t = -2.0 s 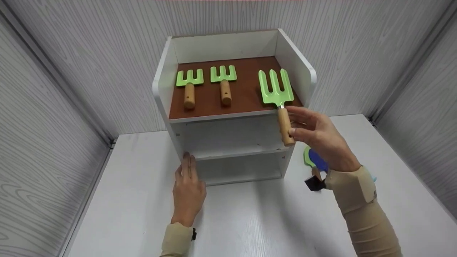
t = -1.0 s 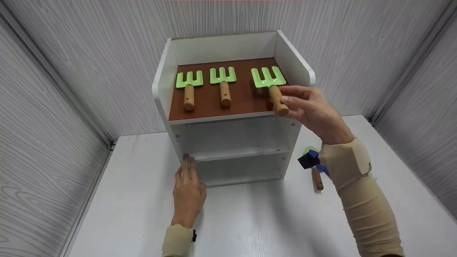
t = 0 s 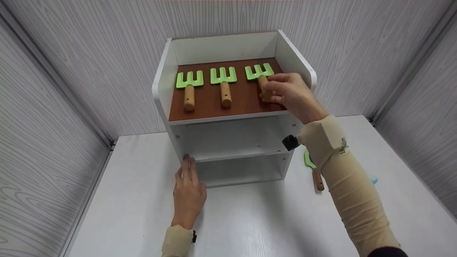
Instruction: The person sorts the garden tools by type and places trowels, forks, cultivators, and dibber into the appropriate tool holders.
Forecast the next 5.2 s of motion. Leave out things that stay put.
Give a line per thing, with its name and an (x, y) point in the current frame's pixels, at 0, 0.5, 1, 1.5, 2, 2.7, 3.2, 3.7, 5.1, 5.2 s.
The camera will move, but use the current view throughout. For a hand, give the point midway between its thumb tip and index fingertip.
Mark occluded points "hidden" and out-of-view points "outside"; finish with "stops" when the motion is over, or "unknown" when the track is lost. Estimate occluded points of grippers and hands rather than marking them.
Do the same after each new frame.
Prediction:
right hand: (260, 79) (265, 81) (274, 81) (283, 91) (293, 103) (302, 114) (306, 117) (308, 123) (319, 144) (320, 146)

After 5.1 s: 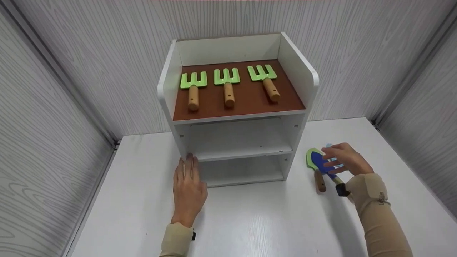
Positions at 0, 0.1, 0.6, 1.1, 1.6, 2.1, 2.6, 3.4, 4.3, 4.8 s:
right hand: (321, 145) (322, 147) (320, 155) (322, 158) (322, 163) (314, 169) (312, 175) (314, 172) (309, 168) (309, 166)

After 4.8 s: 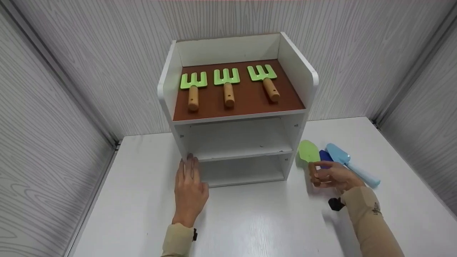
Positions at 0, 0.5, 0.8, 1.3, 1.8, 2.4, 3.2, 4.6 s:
right hand: (309, 166) (309, 165) (310, 166) (311, 168) (309, 168) (309, 172) (308, 174) (303, 174)

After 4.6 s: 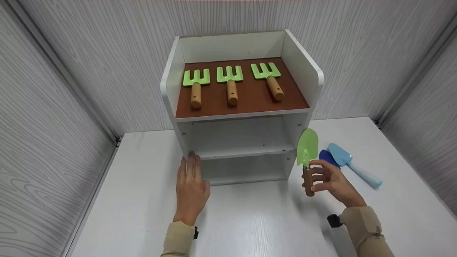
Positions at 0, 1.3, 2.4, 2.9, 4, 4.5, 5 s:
green trowel with wooden handle: (306, 163) (285, 160) (274, 155) (269, 150) (257, 143) (253, 141) (248, 140)
right hand: (305, 174) (287, 170) (277, 164) (271, 157) (259, 149) (255, 147) (249, 146)

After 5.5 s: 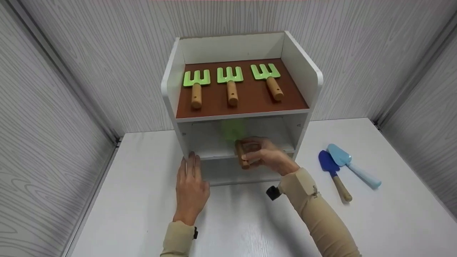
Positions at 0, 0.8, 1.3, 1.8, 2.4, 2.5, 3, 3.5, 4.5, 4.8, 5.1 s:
green trowel with wooden handle: (237, 141) (217, 140) (206, 140) stops
right hand: (238, 146) (214, 144) (202, 147) (211, 146) (243, 152) (247, 153) (268, 157) (284, 159) (314, 159) (321, 158) (328, 158)

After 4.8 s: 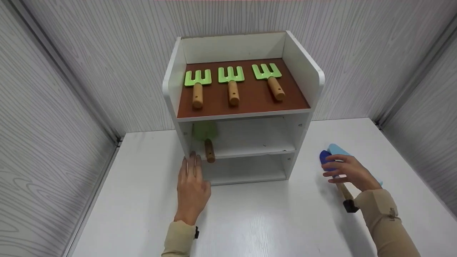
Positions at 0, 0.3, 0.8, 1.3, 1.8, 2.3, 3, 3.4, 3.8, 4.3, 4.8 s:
dark blue trowel with wooden handle: (336, 176) (336, 176) (336, 176) (336, 176) (336, 176) (335, 175) (334, 176) (332, 175) (327, 175) (324, 172) (319, 171)
right hand: (322, 158) (330, 158) (339, 159) (341, 163) (340, 171) (337, 176) (335, 178) (333, 178) (327, 177) (324, 175) (320, 176)

